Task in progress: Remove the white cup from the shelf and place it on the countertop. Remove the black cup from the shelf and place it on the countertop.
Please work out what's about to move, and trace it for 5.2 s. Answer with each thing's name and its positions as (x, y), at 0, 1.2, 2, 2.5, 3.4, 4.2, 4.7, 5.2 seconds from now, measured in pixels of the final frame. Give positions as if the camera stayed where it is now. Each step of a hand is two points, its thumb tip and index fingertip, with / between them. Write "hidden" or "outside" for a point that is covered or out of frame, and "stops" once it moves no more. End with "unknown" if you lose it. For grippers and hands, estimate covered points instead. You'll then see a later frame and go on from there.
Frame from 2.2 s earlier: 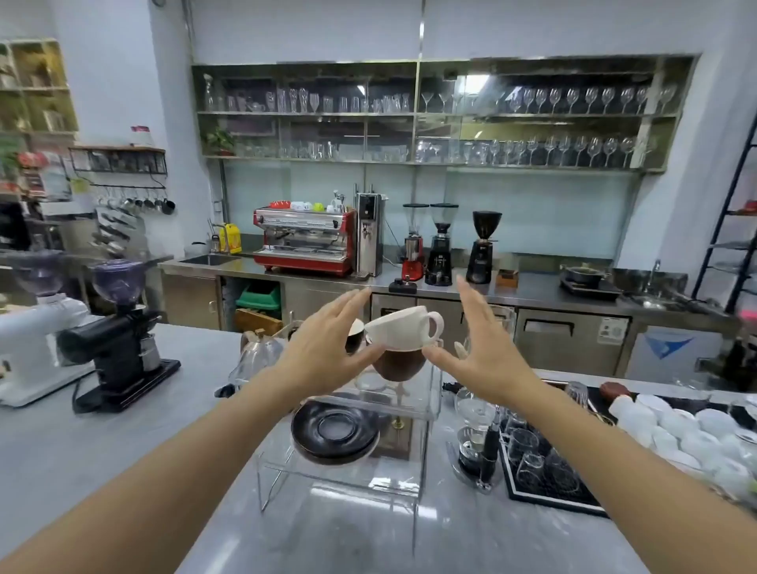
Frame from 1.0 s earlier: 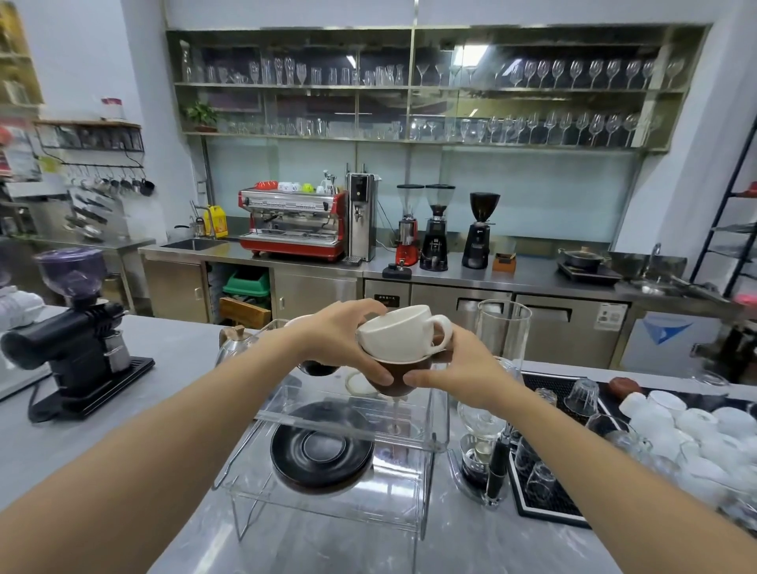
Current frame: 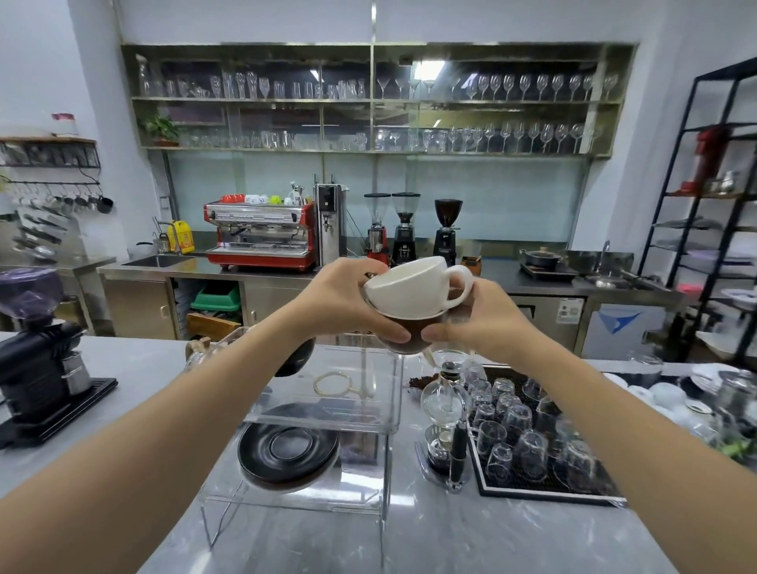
white cup nested in brown cup: (409, 297) (514, 387) (474, 482) (462, 505) (457, 500) stops
black cup with white interior: (293, 357) (293, 357) (293, 357) (293, 357) (293, 357) (293, 357) (293, 357) (283, 343)
left hand: (405, 334)/(397, 285) (530, 440)/(498, 381) (491, 536)/(457, 471) (483, 553)/(446, 486) (475, 552)/(442, 482) (414, 494)/(402, 465) (273, 360)/(253, 329) (276, 351)/(255, 317)
right hand: (422, 338)/(425, 292) (537, 433)/(530, 386) (504, 533)/(486, 476) (494, 543)/(472, 490) (480, 552)/(471, 485) (462, 434)/(452, 403) (323, 353)/(322, 314) (283, 358)/(300, 313)

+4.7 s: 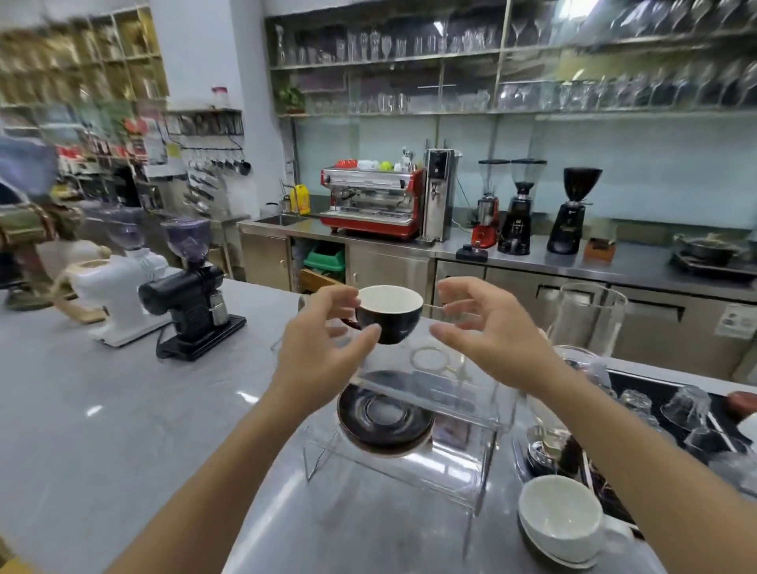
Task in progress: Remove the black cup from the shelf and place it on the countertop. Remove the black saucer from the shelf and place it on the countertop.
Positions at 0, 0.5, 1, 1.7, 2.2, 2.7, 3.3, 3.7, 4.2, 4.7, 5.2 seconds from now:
black cup with white interior: (389, 312) (384, 309) (385, 305) (618, 297) outside (751, 543) outside outside outside stops
left hand: (378, 327)/(361, 292) (379, 317)/(361, 280) (382, 314)/(365, 277) (622, 312)/(577, 261) outside/(737, 412) outside/(731, 512) outside/(713, 551) outside/(709, 556) outside/(707, 558) outside outside/(404, 520)
right hand: (430, 328)/(432, 286) (386, 325)/(406, 281) (388, 323)/(409, 275) (636, 316)/(660, 237) outside outside outside/(731, 541) outside/(737, 545) outside outside outside/(477, 534)

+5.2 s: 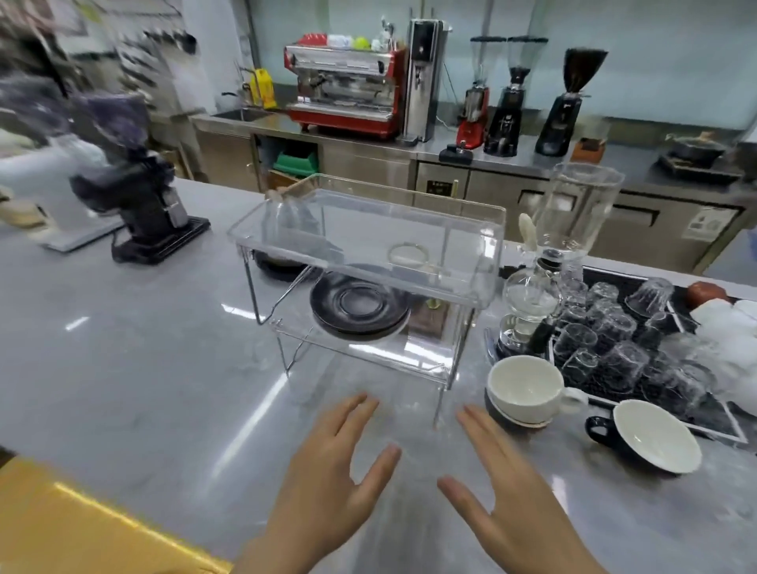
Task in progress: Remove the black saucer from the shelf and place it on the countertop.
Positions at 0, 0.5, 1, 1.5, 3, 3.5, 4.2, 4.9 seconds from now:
black saucer: (361, 301) (361, 301) (361, 301) (362, 301) (346, 418) (432, 506) (502, 518) (504, 510)
brown saucer: hidden hidden (350, 335) (357, 339) (333, 495) (406, 539) outside outside
left hand: (398, 450)/(380, 398) (338, 379)/(329, 340) (329, 292)/(327, 268) (328, 259)/(338, 261) (306, 371)/(307, 347) (404, 456)/(402, 424) (473, 495)/(466, 449) (457, 482)/(462, 449)
right hand: (440, 480)/(450, 406) (357, 410)/(376, 352) (372, 306)/(390, 280) (392, 284)/(404, 276) (368, 427)/(405, 375) (463, 533)/(495, 471) (542, 537)/(564, 489) (550, 523)/(562, 481)

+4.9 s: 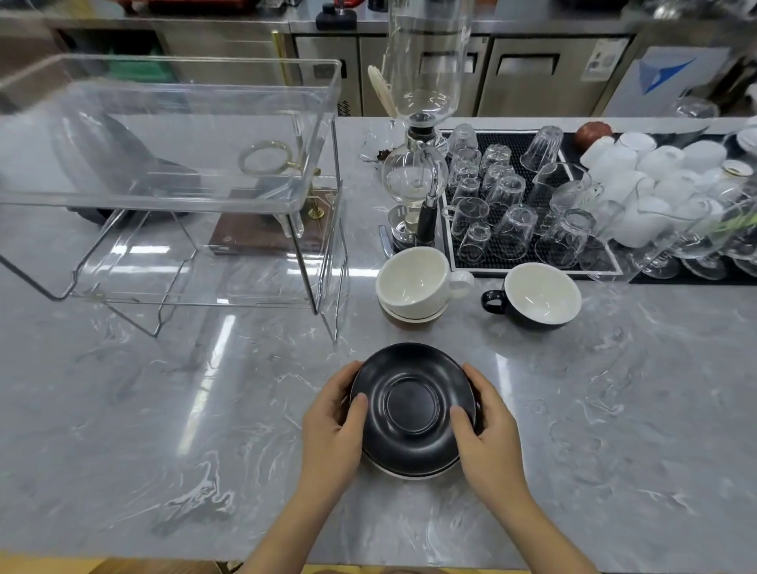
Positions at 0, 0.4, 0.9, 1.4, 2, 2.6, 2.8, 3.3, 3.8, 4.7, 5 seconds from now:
black saucer: (413, 406) (413, 406) (413, 406) (412, 408) (430, 396) (502, 400) (527, 407) (560, 414) (561, 418) (556, 420) (555, 420)
brown saucer: (413, 472) hidden hidden hidden (406, 408) stops
left hand: (359, 399)/(360, 365) (351, 394)/(350, 409) (356, 396)/(345, 433) (356, 401)/(348, 435) (374, 387)/(365, 425) (457, 386)/(444, 423) (492, 392)/(476, 429) (541, 399)/(511, 428) (542, 405)/(520, 432) (541, 405)/(516, 418) (541, 406)/(514, 416)
right hand: (452, 407)/(461, 365) (475, 399)/(480, 417) (466, 400)/(485, 435) (467, 403)/(488, 435) (492, 395)/(515, 429) (577, 405)/(601, 443) (608, 413)/(631, 452) (644, 421)/(668, 457) (643, 422)/(665, 458) (629, 423)/(666, 457) (628, 423)/(662, 455)

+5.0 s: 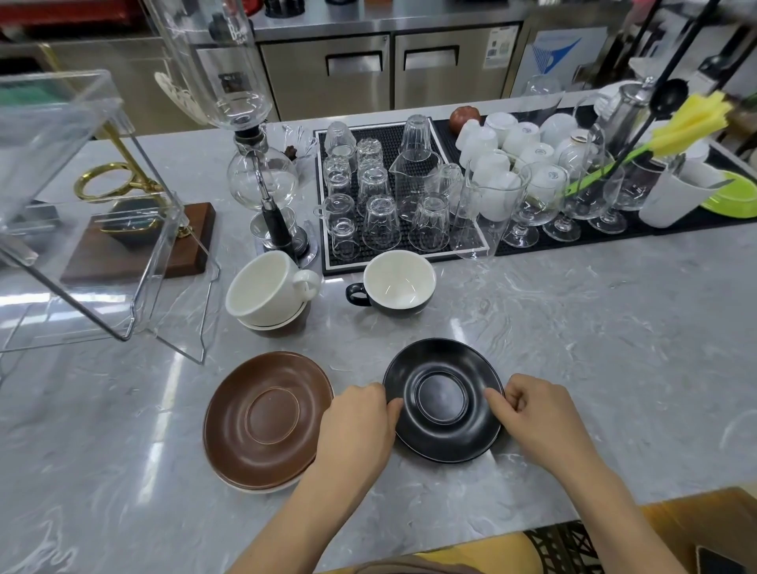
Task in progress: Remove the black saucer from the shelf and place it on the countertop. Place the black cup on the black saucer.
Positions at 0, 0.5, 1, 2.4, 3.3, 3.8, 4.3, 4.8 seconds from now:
black cup with white interior: (399, 283) (399, 283) (399, 283) (399, 280) (437, 336) (447, 378) (449, 390) (450, 390)
black saucer: (442, 399) (444, 399) (443, 400) (443, 418) stops
left hand: (399, 390)/(378, 405) (401, 387)/(380, 405) (386, 373)/(369, 403) (376, 289)/(369, 320) (406, 340)/(396, 377) (415, 381)/(404, 414) (419, 398)/(413, 428) (417, 397)/(416, 422)
right hand: (486, 391)/(516, 415) (489, 390)/(519, 416) (496, 368)/(516, 398) (429, 276)/(427, 295) (475, 333)/(468, 360) (483, 376)/(470, 392) (486, 387)/(477, 398) (484, 389)/(474, 394)

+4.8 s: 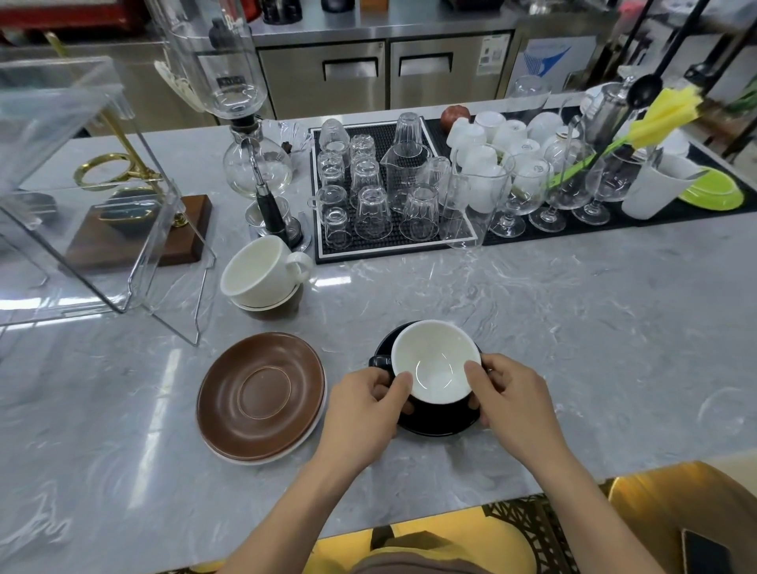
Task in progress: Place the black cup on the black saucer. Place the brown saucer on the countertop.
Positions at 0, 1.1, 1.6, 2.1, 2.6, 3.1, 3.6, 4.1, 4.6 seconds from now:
black cup with white interior: (435, 363) (405, 359) stops
brown saucer: (263, 394) (263, 394) (267, 393) (275, 392) (279, 373) (367, 292) (425, 258) (419, 276) (409, 289)
left hand: (404, 371)/(404, 396) (299, 356)/(300, 380) (217, 381)/(206, 410) (204, 386)/(190, 412) (200, 364)/(191, 391) (292, 274)/(279, 305) (368, 262)/(368, 269) (377, 277)/(374, 281) (366, 290)/(365, 291)
right hand: (469, 363)/(459, 369) (371, 333)/(370, 349) (306, 369)/(324, 403) (310, 384)/(324, 408) (319, 368)/(330, 397) (418, 284)/(429, 312) (476, 246)/(484, 268) (464, 264)/(474, 281) (448, 280)/(459, 295)

